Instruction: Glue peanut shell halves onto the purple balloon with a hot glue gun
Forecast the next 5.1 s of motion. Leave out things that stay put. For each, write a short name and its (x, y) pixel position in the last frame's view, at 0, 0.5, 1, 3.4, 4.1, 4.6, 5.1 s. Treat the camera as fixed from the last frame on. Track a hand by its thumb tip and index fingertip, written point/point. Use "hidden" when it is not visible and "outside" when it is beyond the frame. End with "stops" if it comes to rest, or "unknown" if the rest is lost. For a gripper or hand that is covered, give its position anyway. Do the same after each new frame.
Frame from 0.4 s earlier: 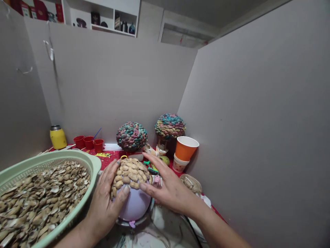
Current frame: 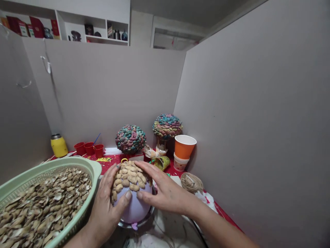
pink hot glue gun: (156, 186) (156, 186) (156, 186) (156, 186) (156, 186) (158, 193) (208, 183)
left hand: (126, 189)/(118, 168) (125, 187)/(117, 167) (125, 186)/(117, 167) outside outside outside outside
right hand: (141, 195)/(134, 163) (142, 194)/(132, 164) (139, 193)/(132, 164) outside/(128, 214) (171, 205)/(166, 202) (172, 203)/(165, 195) (186, 183)/(180, 180)

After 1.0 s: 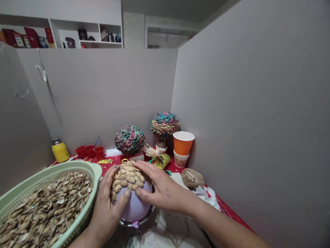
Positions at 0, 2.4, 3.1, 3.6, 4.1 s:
purple balloon partly covered with peanut shells: (132, 193) (125, 194) stops
pink hot glue gun: (156, 184) (156, 184) (156, 184) (158, 191) (202, 177)
left hand: (125, 187)/(117, 168) outside outside outside outside
right hand: (138, 192)/(131, 164) outside/(123, 212) (172, 202)/(168, 199) (174, 200)/(167, 193) (184, 179)/(178, 177)

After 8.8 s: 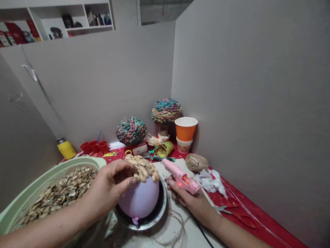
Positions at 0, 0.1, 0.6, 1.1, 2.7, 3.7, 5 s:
pink hot glue gun: (181, 178) (182, 178) (179, 182) (178, 183) (199, 213) (186, 229) (182, 234)
peanut shell half: (137, 176) (137, 177) (138, 179) (134, 177) (151, 240) (161, 235) (159, 239)
left hand: (137, 177)/(138, 176) (137, 178)/(138, 178) (134, 177)/(137, 180) (131, 180)/(136, 175) (152, 247)/(145, 233) (163, 241)/(155, 229) (155, 245)/(155, 239)
right hand: (168, 179)/(169, 188) (168, 180)/(166, 184) (166, 184)/(162, 184) (166, 185)/(163, 187) (177, 218)/(171, 222) (169, 244)/(167, 247) (166, 247)/(163, 246)

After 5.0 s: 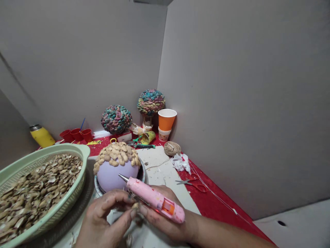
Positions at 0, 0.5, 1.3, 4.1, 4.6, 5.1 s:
pink hot glue gun: (154, 200) (161, 197) (156, 203) (162, 198) hidden hidden
peanut shell half: (136, 207) (136, 204) (138, 206) (128, 202) (127, 198) (115, 182)
left hand: (132, 211)/(132, 207) (136, 205)/(131, 199) (141, 211)/(136, 204) (120, 206)/(117, 209) (124, 206)/(129, 211) (113, 183)/(105, 180)
right hand: (140, 211)/(138, 211) (145, 204)/(148, 209) (141, 213)/(146, 219) (144, 208)/(138, 193) unknown

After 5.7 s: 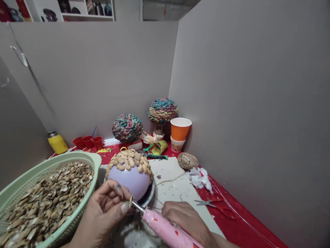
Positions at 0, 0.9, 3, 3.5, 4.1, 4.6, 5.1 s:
right hand: outside/(168, 239) outside/(173, 237) outside/(169, 239) outside/(167, 239) (146, 243)/(170, 241) outside/(170, 243) unknown

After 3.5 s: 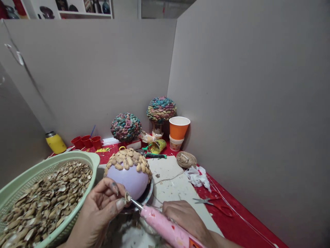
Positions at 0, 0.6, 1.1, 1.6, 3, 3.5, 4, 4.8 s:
purple balloon partly covered with peanut shells: (128, 174) (128, 174) (128, 174) (128, 174) (128, 174) (128, 174) (127, 181) (131, 183)
pink hot glue gun: (168, 229) (168, 231) (167, 232) hidden (133, 239) hidden hidden hidden
peanut shell half: (127, 198) (129, 201) (129, 199) (128, 198) (111, 188) (101, 186) (114, 167) (122, 175)
left hand: (125, 198)/(116, 195) (129, 203)/(118, 198) (126, 200)/(116, 197) (125, 200)/(114, 197) (106, 192)/(94, 191) (103, 191)/(91, 189) (119, 171)/(112, 169) (122, 177)/(125, 180)
right hand: outside/(165, 237) (144, 241)/(168, 240) outside/(168, 242) unknown

